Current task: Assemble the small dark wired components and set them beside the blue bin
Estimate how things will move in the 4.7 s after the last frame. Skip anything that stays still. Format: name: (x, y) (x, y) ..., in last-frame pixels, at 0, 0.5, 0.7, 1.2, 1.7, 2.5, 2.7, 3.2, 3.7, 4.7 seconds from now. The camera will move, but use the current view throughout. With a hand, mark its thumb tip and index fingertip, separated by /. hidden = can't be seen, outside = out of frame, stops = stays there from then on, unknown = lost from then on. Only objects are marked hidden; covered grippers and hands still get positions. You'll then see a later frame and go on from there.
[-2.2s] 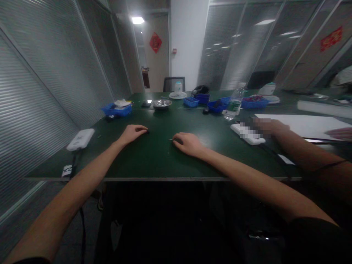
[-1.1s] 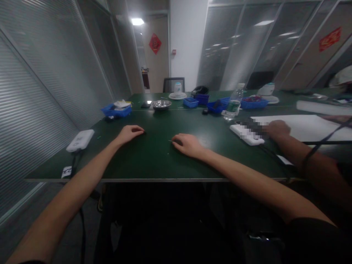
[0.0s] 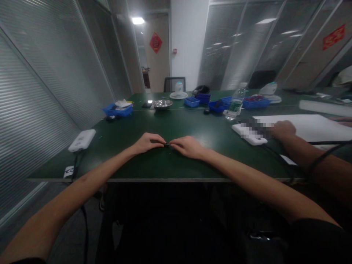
small black component: (166, 145) (165, 143) (159, 140) (125, 128) (124, 128) (124, 128) (124, 128) (157, 138) (163, 143) (165, 144)
left hand: (163, 147)/(167, 144) (163, 144)/(167, 140) (157, 140)/(160, 139) (124, 129)/(125, 127) (123, 129)/(124, 127) (123, 129)/(125, 127) (123, 129)/(125, 127) (155, 140)/(159, 134) (162, 145)/(166, 139) (163, 146)/(169, 140)
right hand: (172, 147)/(168, 146) (173, 142)/(171, 141) (175, 140)/(174, 139) (175, 141)/(174, 140) (175, 141)/(174, 139) (175, 141)/(174, 140) (175, 142)/(173, 140) (173, 146)/(171, 142) stops

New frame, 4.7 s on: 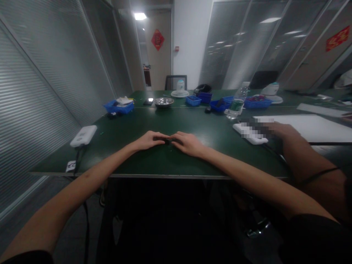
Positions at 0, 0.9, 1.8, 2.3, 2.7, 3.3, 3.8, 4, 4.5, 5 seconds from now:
small black component: (167, 142) (122, 124) stops
left hand: (164, 143)/(171, 138) (122, 125)/(122, 123) (124, 125)/(124, 124) (122, 128)/(125, 119) (122, 128)/(125, 121) (124, 128)/(126, 122) (124, 127)/(126, 122) (124, 127)/(126, 122) (125, 127)/(125, 121) (123, 127)/(122, 124)

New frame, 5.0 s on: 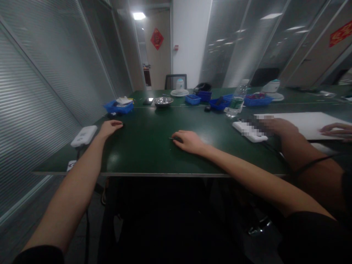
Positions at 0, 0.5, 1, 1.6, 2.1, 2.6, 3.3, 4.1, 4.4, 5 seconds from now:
small black component: (122, 125) (124, 125) (122, 126) (161, 137) (165, 139) (164, 140) (167, 142) (166, 140) (134, 124) (120, 127)
left hand: (123, 127)/(122, 124) (123, 125)/(123, 123) (119, 125)/(121, 123) (158, 137)/(161, 135) (163, 140)/(166, 138) (163, 140)/(165, 138) (165, 143)/(168, 140) (164, 141)/(167, 138) (133, 126)/(134, 123) (159, 140)/(158, 139)
right hand: (174, 142)/(172, 138) (175, 142)/(173, 139) (175, 142)/(173, 139) (175, 142)/(172, 139) (174, 142)/(171, 138) (173, 143)/(169, 139) (170, 143)/(167, 140) (176, 134)/(176, 132) stops

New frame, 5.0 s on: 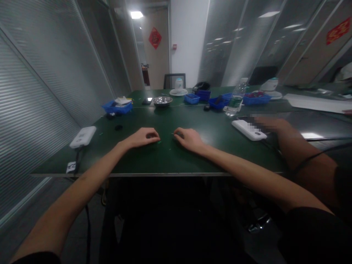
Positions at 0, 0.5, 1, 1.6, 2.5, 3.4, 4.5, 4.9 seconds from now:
small black component: (119, 128) (119, 128) (119, 128) (119, 128) (119, 127) hidden (162, 138) (163, 139)
right hand: (175, 136)/(175, 134) (175, 136)/(175, 134) (175, 136)/(175, 134) (175, 136)/(175, 135) (175, 136)/(175, 135) (175, 136)/(175, 135) (173, 141)/(171, 137) (173, 143)/(169, 139)

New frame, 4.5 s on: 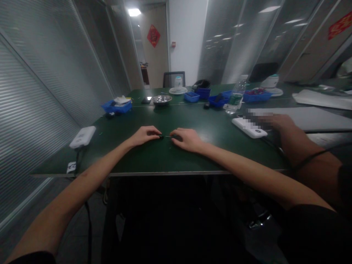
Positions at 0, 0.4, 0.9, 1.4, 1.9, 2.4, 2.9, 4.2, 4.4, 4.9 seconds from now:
small black component: (161, 137) (163, 138) (165, 140) (164, 139) (164, 139) (164, 140) (166, 141) (145, 127) (125, 125) (113, 126)
left hand: (159, 137)/(162, 135) (162, 140)/(164, 138) (164, 141)/(168, 137) (163, 140)/(165, 137) (163, 140)/(165, 138) (162, 140)/(166, 138) (164, 143)/(168, 139) (143, 129)/(146, 126) (124, 127)/(125, 124) (111, 128)/(110, 125)

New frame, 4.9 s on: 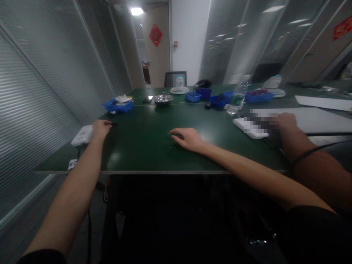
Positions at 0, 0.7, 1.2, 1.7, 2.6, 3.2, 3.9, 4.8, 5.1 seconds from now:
small black component: (114, 125) (114, 125) (114, 125) hidden hidden (134, 124) (164, 137) (167, 137) (168, 138)
left hand: (112, 126)/(111, 124) (111, 124)/(110, 121) (115, 122)/(113, 122) (115, 124)/(112, 124) (115, 124)/(113, 123) (134, 125)/(136, 123) (162, 137)/(165, 135) (165, 140)/(169, 134) (165, 139)/(169, 138)

